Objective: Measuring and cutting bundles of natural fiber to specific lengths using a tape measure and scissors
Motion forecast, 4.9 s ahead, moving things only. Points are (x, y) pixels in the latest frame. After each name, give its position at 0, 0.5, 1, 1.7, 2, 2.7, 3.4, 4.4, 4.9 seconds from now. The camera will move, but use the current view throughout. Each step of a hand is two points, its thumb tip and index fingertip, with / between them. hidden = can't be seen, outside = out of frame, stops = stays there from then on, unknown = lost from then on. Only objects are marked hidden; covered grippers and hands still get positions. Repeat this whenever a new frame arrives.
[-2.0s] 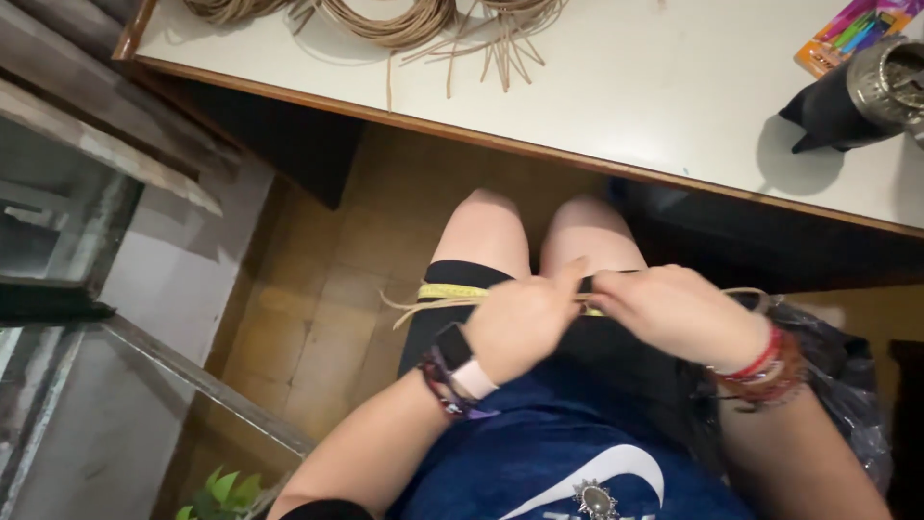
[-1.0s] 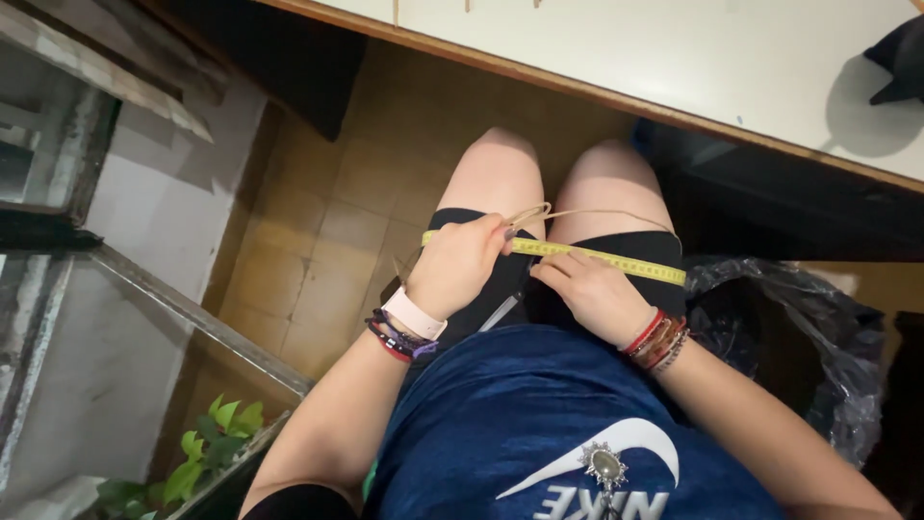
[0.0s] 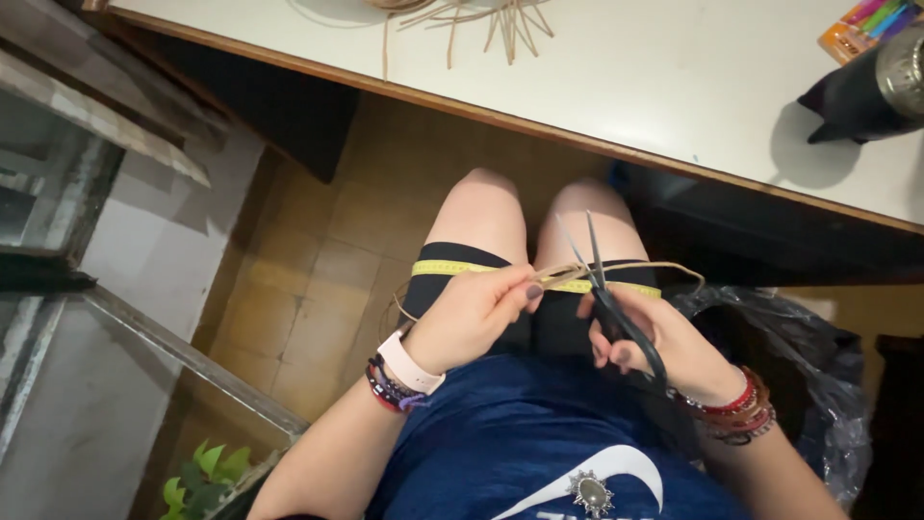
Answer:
black-handled scissors: (605, 299) (619, 301) (551, 340) stops
bunch of tan fiber strands: (549, 274) (559, 271) (514, 244) (520, 235) (572, 253) (595, 238) (540, 228) (566, 282) (566, 273)
left hand: (531, 288)/(535, 305) (546, 288)/(565, 311) (507, 249)/(505, 284) (538, 257)/(545, 228) (580, 242)/(620, 173) (590, 228)/(616, 223) (490, 193)/(509, 192) (550, 326)/(538, 238) (469, 278)/(468, 252)
right hand: (602, 359)/(578, 318) (614, 341)/(611, 339) (591, 292)/(610, 252) (564, 231)/(559, 226) (592, 220)/(587, 218) (646, 229)/(616, 222) (615, 263)/(601, 261) (640, 291)/(641, 294) (713, 291)/(712, 289)

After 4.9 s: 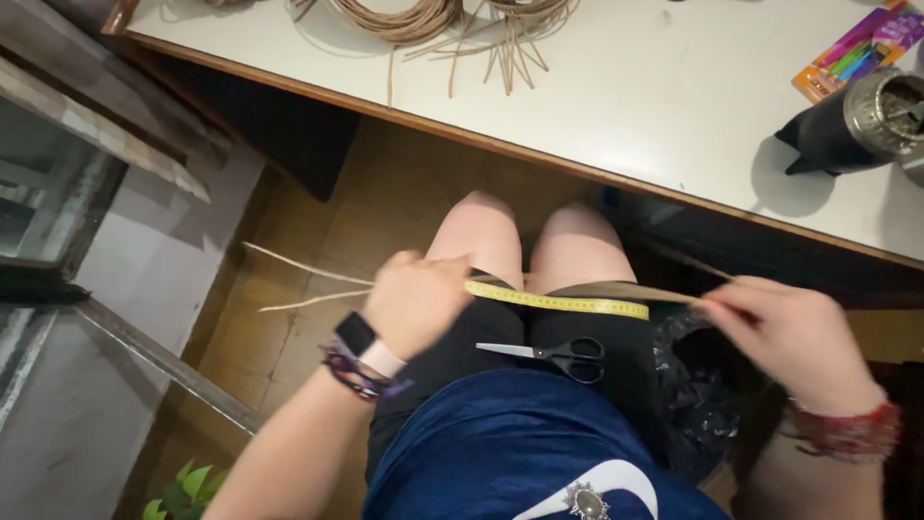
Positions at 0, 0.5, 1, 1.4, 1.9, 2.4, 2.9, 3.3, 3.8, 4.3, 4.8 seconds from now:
bunch of tan fiber strands: (563, 290) (569, 266) (578, 274) (609, 326) (603, 338) (608, 330) (611, 322) (588, 261) (591, 277) (584, 285) (584, 280)
left hand: (469, 293)/(468, 269) (436, 257)/(419, 272) (462, 269)/(461, 269) (589, 334)/(583, 337) (618, 365)/(623, 305) (613, 359)/(636, 274) (606, 367)/(608, 274) (455, 275)/(461, 233) (461, 275)/(447, 276) (454, 294)/(455, 298) (480, 289)/(480, 292)
right hand: (703, 309)/(703, 308) (754, 324)/(755, 322) (733, 323)/(726, 317) (627, 342)/(631, 334) (615, 343)/(607, 328) (623, 340)/(622, 332) (642, 340)/(644, 340) (754, 324)/(749, 320) (758, 323)/(753, 324) (716, 309)/(712, 302) (709, 304)/(706, 301)

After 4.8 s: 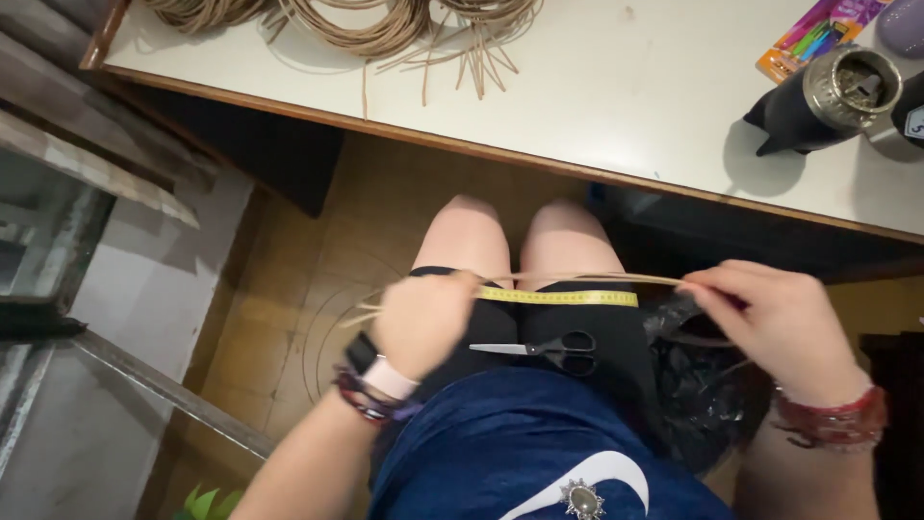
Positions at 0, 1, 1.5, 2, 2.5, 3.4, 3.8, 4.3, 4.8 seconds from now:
bunch of tan fiber strands: (566, 276) (564, 269) (565, 280) (564, 302) (565, 307) (564, 312) (545, 294) (553, 290) (564, 311)
left hand: (466, 293)/(466, 295) (469, 286)/(484, 285) (484, 292)/(501, 284) (527, 315)/(526, 312) (546, 323)/(528, 321) (570, 345)/(589, 262) (504, 309)/(515, 274) (502, 297)/(510, 297) (555, 326)/(562, 298)
right hand: (688, 290)/(685, 287) (663, 290)/(658, 288) (634, 295)/(631, 294) (610, 309)/(609, 306) (599, 315)/(599, 311) (576, 319)/(570, 312) (606, 304)/(605, 303) (636, 302)/(630, 301) (578, 312)/(576, 320)

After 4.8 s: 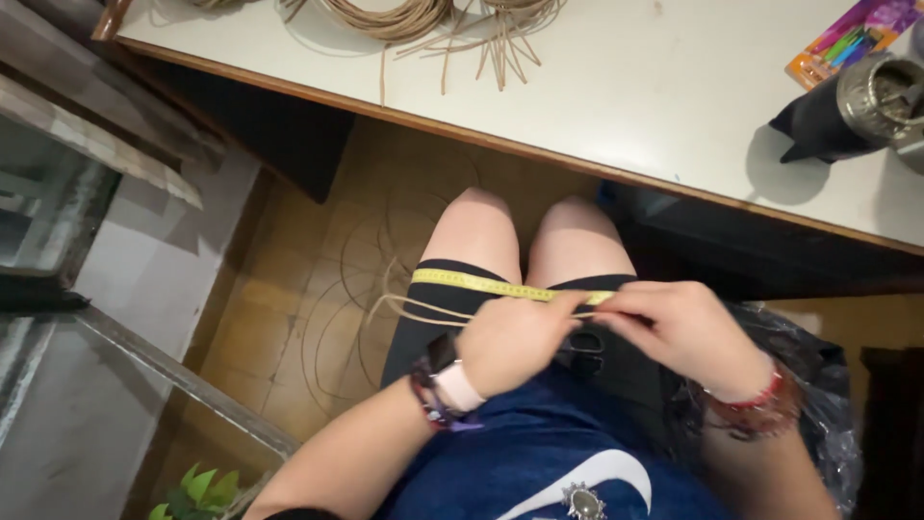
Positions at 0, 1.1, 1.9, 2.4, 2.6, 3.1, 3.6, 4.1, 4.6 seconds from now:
black-handled scissors: (566, 351) (546, 346) (591, 321) (595, 317) (584, 333) (571, 338) stops
bunch of tan fiber strands: (583, 313) (520, 264) (560, 314) (552, 293) (517, 244) (543, 249) (591, 219) (583, 238) (562, 271)
left hand: (573, 328)/(581, 299) (503, 276)/(506, 298) (564, 325)/(568, 350) (548, 295)/(556, 309) (498, 236)/(513, 245) (547, 255)/(561, 268) (593, 220)/(622, 218) (573, 205)/(595, 217) (593, 297)/(599, 234)
right hand: (598, 315)/(595, 323) (580, 362)/(558, 330) (583, 381)/(575, 347) (624, 367)/(579, 364) (586, 397)/(564, 348) (615, 306)/(622, 269) (614, 243)/(594, 234) (600, 264)/(588, 296) (572, 265)/(583, 273)

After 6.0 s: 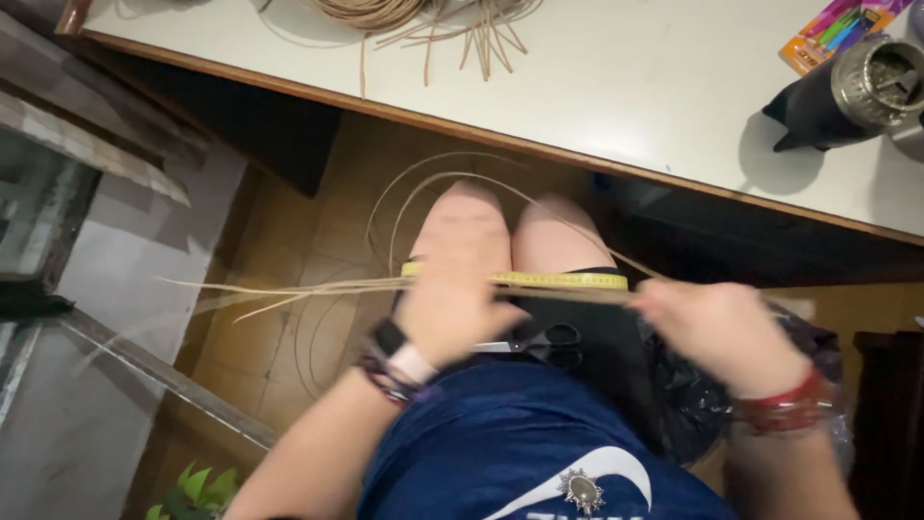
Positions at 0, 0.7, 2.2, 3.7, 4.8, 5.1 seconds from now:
bunch of tan fiber strands: (549, 292) (580, 318) (570, 250) (597, 319) (590, 314) (574, 260)
left hand: (537, 314)/(510, 234) (589, 340)/(603, 266) (438, 252)/(439, 254) (617, 339)/(592, 306) (607, 346)/(584, 312) (445, 253)/(426, 259)
right hand: (643, 308)/(655, 314) (593, 321)/(599, 314) (753, 300)/(747, 320) (608, 326)/(607, 318) (595, 324)/(601, 314) (746, 304)/(744, 327)

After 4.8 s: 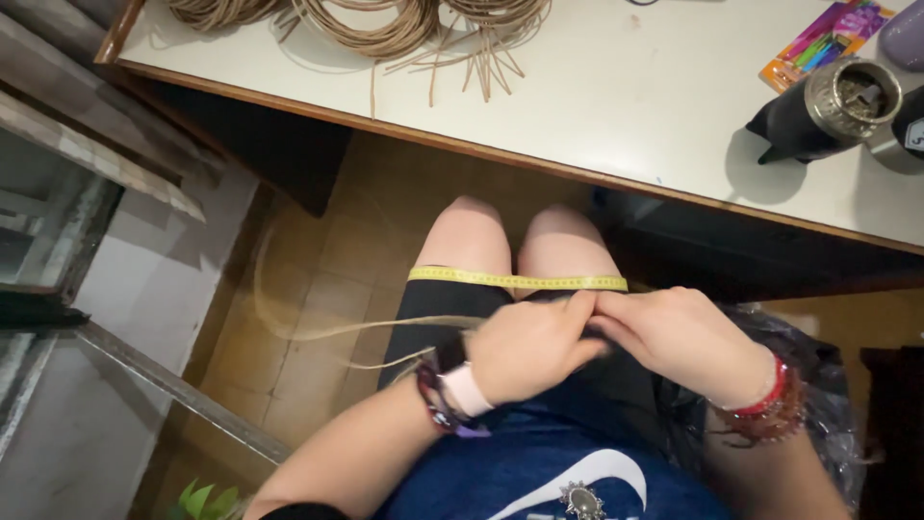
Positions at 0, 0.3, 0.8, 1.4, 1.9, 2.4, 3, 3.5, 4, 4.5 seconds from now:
bunch of tan fiber strands: (589, 318) (573, 267) (585, 280) (581, 275) (572, 285) (579, 301) (574, 291) (575, 304) (585, 317) (516, 253)
left hand: (606, 346)/(584, 315) (450, 261)/(432, 268) (483, 284)/(474, 285) (477, 273)/(465, 276) (508, 296)/(503, 286) (559, 313)/(548, 309) (522, 301)/(522, 299) (544, 318)/(542, 313) (590, 332)/(587, 295) (496, 274)/(502, 295)
right hand: (594, 328)/(601, 319) (740, 307)/(740, 331) (724, 307)/(728, 327) (739, 310)/(734, 329) (683, 308)/(684, 317) (628, 310)/(634, 312) (632, 310)/(632, 311) (625, 316)/(618, 318) (591, 309)/(596, 315) (571, 366)/(548, 332)

